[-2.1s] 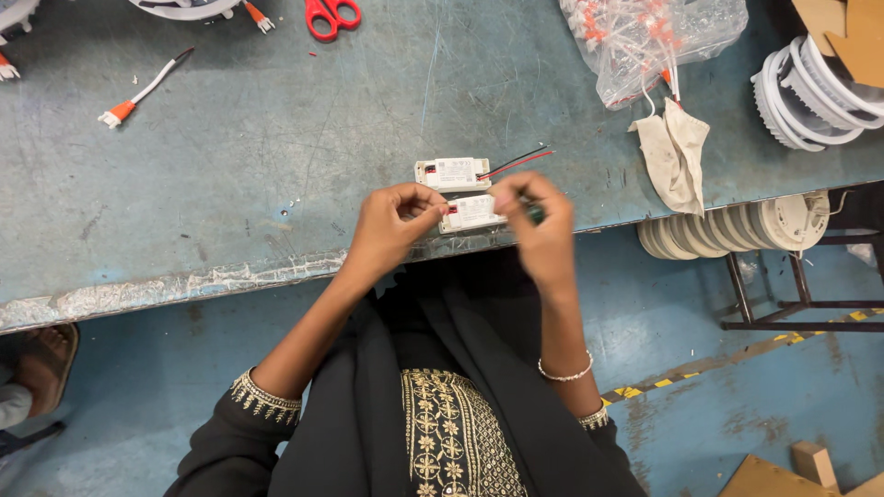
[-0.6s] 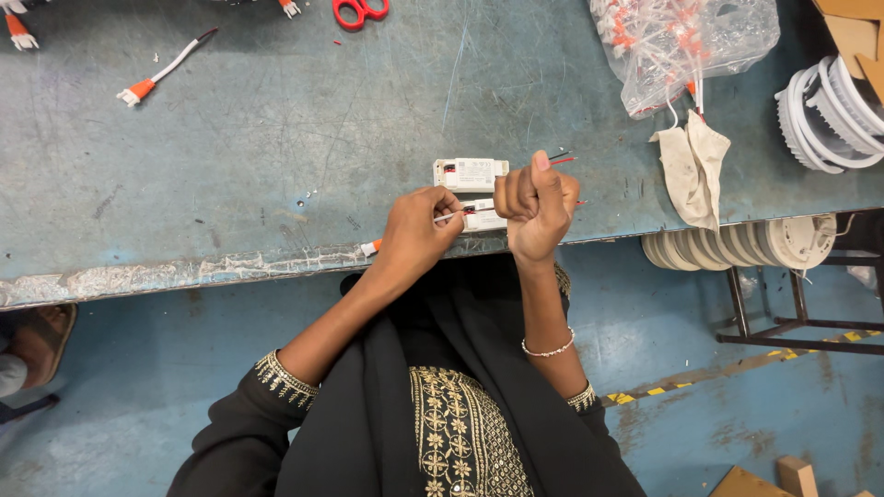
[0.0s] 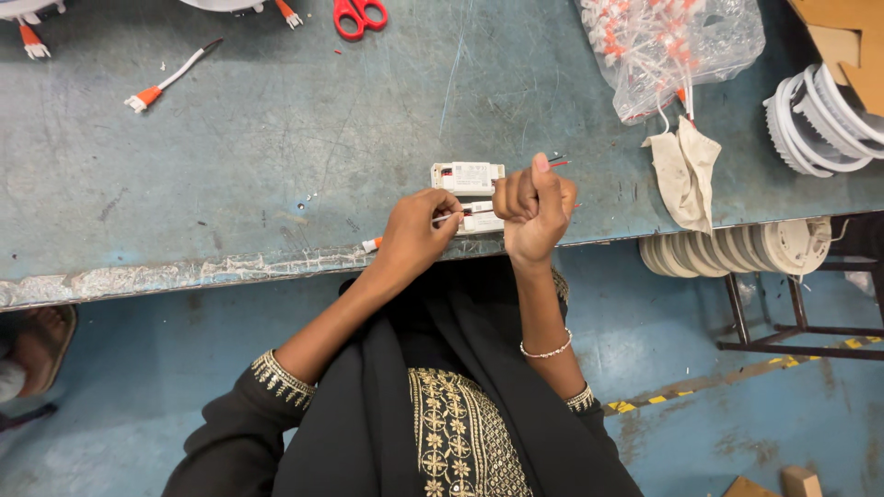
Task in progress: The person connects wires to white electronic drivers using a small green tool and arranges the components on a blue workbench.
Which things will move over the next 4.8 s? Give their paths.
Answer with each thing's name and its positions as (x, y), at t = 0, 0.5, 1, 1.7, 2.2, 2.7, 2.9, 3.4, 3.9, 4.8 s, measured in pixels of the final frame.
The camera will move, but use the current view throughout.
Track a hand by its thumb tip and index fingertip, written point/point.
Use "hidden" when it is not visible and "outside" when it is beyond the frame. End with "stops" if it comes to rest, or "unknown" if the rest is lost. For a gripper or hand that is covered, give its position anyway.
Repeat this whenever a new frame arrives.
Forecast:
right hand: (547, 161)/(536, 213) (550, 162)/(539, 214) (533, 159)/(529, 210) stops

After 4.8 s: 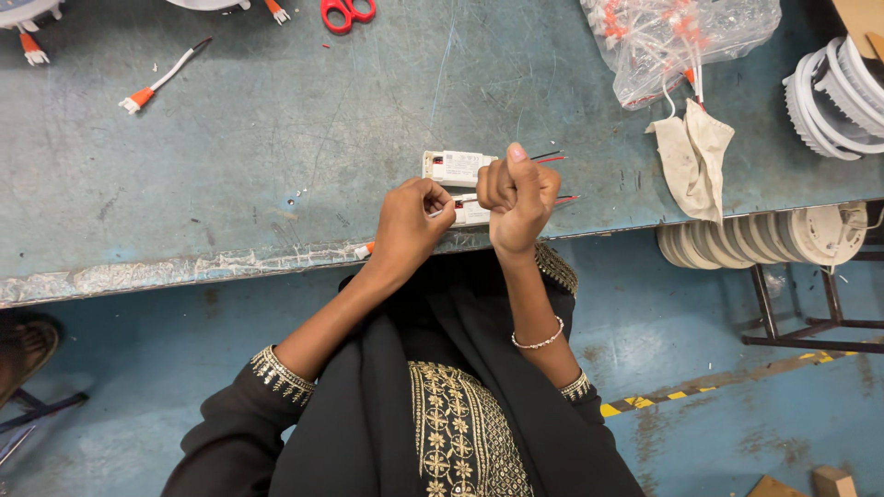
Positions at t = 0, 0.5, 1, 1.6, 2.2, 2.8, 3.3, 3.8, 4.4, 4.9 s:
green-handled screwdriver: (479, 200) (473, 200) (469, 196) (475, 199) (473, 199) (496, 195) (516, 230) (506, 228) (498, 212) (565, 208)
white cable with orange connector: (413, 225) (410, 228) (408, 228) (409, 227) (404, 227) (401, 230) (405, 235) (423, 223) (438, 216) (434, 215)
right hand: (521, 152)/(516, 203) (509, 153)/(508, 206) (493, 140)/(499, 192) (512, 148)/(514, 200) (507, 149)/(508, 201) (548, 139)/(543, 194) (486, 239)/(492, 200) (473, 220)/(474, 196) (469, 206)/(473, 197) (593, 157)/(574, 192)

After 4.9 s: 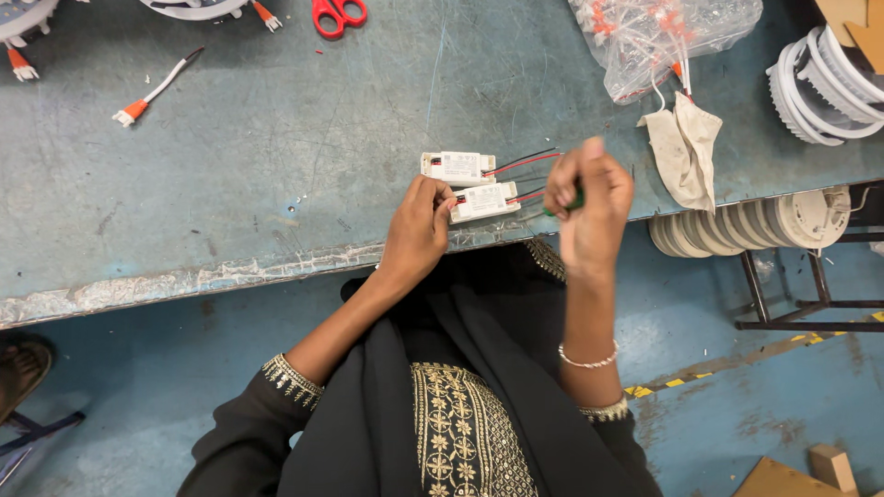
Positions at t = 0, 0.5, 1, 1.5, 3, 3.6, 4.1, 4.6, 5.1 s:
green-handled screwdriver: (564, 203) (488, 194) (477, 193) (474, 194) (474, 192) (472, 193) (485, 189) stops
white cable with orange connector: (434, 215) (428, 224) (427, 225) (426, 223) (425, 215) (409, 220) (410, 227) (403, 219) (404, 213)
right hand: (590, 152)/(572, 187) (544, 137)/(529, 191) (517, 134)/(513, 185) (503, 131)/(506, 181) (503, 127)/(507, 180) (497, 129)/(504, 181) (528, 121)/(525, 174) (522, 127)/(520, 180) (519, 127)/(519, 179)

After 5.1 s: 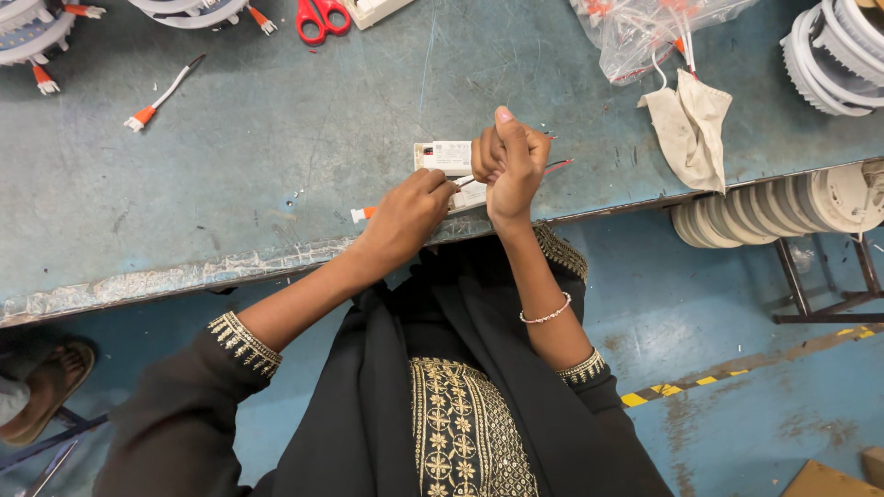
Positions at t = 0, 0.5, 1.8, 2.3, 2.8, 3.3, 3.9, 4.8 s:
green-handled screwdriver: (474, 179) (476, 179) hidden hidden hidden hidden hidden (642, 99)
white driver with red and black leads: (471, 193) (471, 193) (473, 198) (480, 202) (548, 27) outside stops
white cable with orange connector: (401, 204) (398, 201) (397, 204) (392, 196) outside outside stops
small bunch of orange-tipped white cables: hidden hidden hidden hidden hidden hidden (675, 9) (635, 99)
left hand: (447, 203)/(453, 188) (439, 207)/(444, 195) (443, 202)/(443, 197) (431, 209)/(441, 192) (388, 203)/(385, 177) (388, 209)/(392, 191) (390, 201)/(392, 187) (390, 202)/(394, 190)
right hand: (509, 111)/(513, 165) (512, 112)/(514, 165) (484, 217)/(487, 181) (492, 221)/(503, 183) (535, 25)/(565, 23) (667, 64)/(672, 60) (610, 17)/(611, 2) (622, 111)/(623, 98)

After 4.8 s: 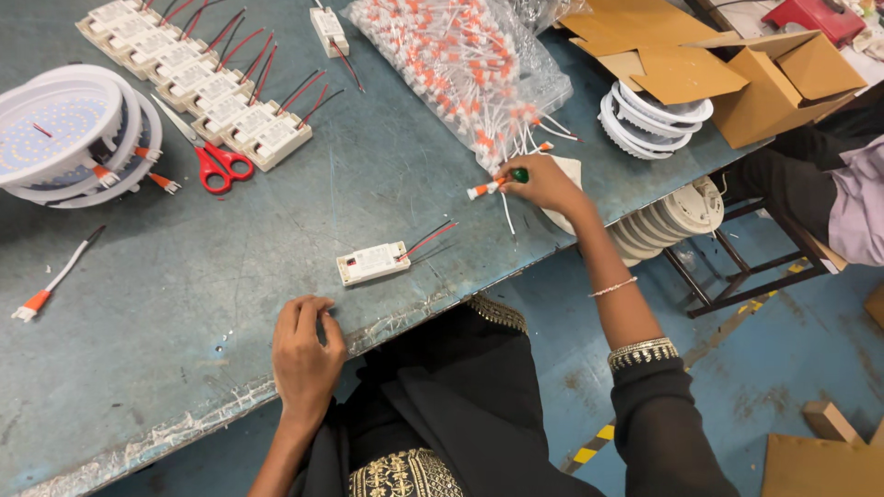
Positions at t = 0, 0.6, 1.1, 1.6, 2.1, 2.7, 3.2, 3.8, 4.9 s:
green-handled screwdriver: (518, 175) (556, 216) (482, 305) (433, 317) (407, 267) (402, 278) (386, 283) stops
white driver with red and black leads: (373, 262) (373, 262) (373, 262) (373, 262) (373, 268) (385, 289) stops
white cable with orange connector: (514, 177) (494, 183) (408, 298) (394, 299) (324, 291) (343, 320) (343, 323) (345, 323) (339, 319)
left hand: (324, 315)/(325, 303) (350, 291)/(342, 268) (427, 291)/(433, 289) (402, 286)/(410, 281) (336, 282)/(341, 280) (363, 295)/(359, 295) (368, 300)/(361, 298) (370, 300)/(362, 298) (370, 294)/(364, 290)
right hand: (506, 188)/(504, 177) (519, 211)/(512, 205) (459, 283)/(452, 273) (425, 281)/(424, 287) (380, 278)/(377, 245) (460, 221)/(448, 270) (430, 237)/(432, 282) (417, 239)/(427, 280) (409, 233)/(422, 276)

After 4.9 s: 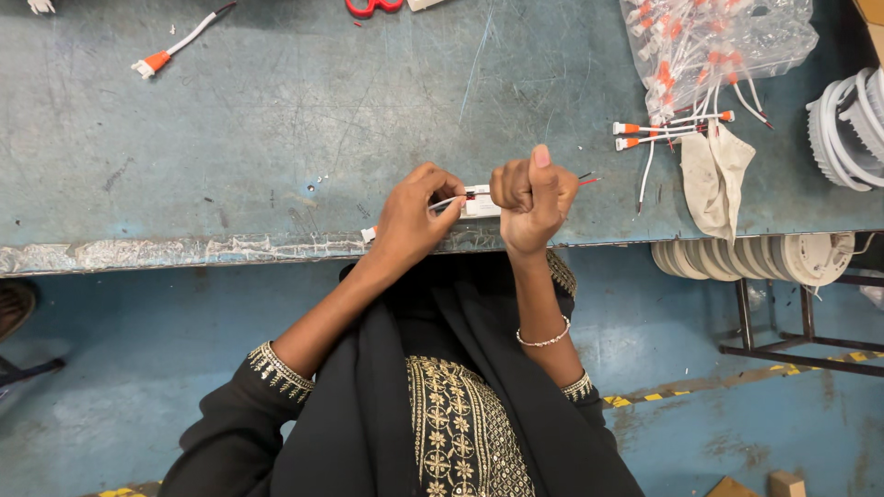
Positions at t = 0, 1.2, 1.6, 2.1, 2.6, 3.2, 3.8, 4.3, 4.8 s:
white cable with orange connector: (424, 210) (429, 222) (426, 220) (426, 220) (433, 214) (416, 210) (434, 197) (444, 207) (449, 217)
right hand: (549, 155)/(533, 206) (539, 136)/(528, 190) (533, 133)/(525, 187) (527, 135)/(520, 187) (534, 137)/(524, 190) (539, 138)/(526, 191) (538, 139)/(525, 191) (538, 133)/(527, 185) (566, 141)/(546, 192)

